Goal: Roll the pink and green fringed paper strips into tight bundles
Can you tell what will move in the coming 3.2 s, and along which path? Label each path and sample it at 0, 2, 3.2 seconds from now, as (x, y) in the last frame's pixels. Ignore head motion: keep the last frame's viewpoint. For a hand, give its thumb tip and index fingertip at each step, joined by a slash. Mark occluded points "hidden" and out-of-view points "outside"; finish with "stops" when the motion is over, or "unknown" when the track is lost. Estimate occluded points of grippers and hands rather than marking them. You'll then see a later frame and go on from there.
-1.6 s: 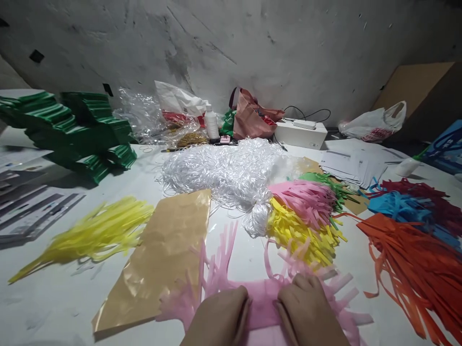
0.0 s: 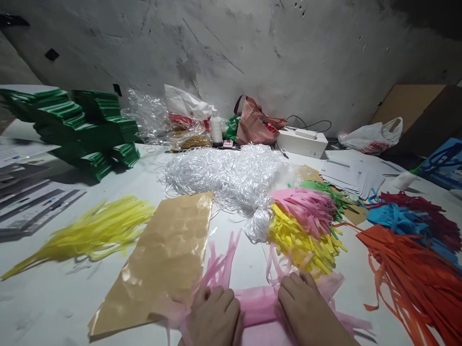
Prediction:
right hand: (281, 294)/(281, 309) (279, 288)/(277, 298) (279, 292)/(278, 300)

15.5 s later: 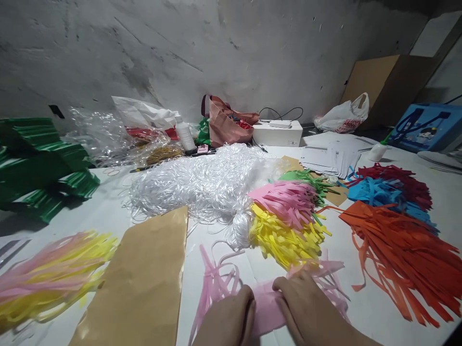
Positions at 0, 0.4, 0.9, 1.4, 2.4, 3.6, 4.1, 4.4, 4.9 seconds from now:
pink fringed paper strip: (266, 308) (262, 304) (264, 301) (264, 298) (267, 308) (269, 307) (267, 302) stops
left hand: (243, 300)/(249, 315) (239, 298)/(247, 292) (245, 289)/(252, 284) (243, 284)/(252, 284) unknown
right hand: (287, 290)/(277, 300) (290, 292)/(270, 282) (292, 296)/(272, 280) (280, 303)/(277, 317) (295, 295)/(292, 304) (292, 300)/(292, 311) (286, 290)/(288, 296) (292, 302)/(288, 305) (287, 288)/(282, 296)

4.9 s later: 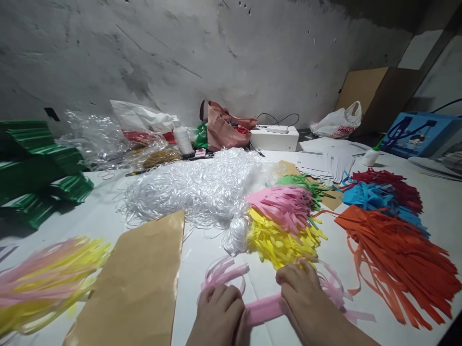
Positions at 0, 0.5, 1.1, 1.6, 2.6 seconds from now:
left hand: (239, 308)/(243, 318) (240, 303)/(242, 312) (254, 315)/(254, 326) (240, 310)/(246, 316) (245, 311)/(251, 322)
right hand: (284, 293)/(279, 302) (286, 298)/(275, 307) (270, 314)/(275, 324) (290, 297)/(286, 311) (266, 306)/(266, 323)

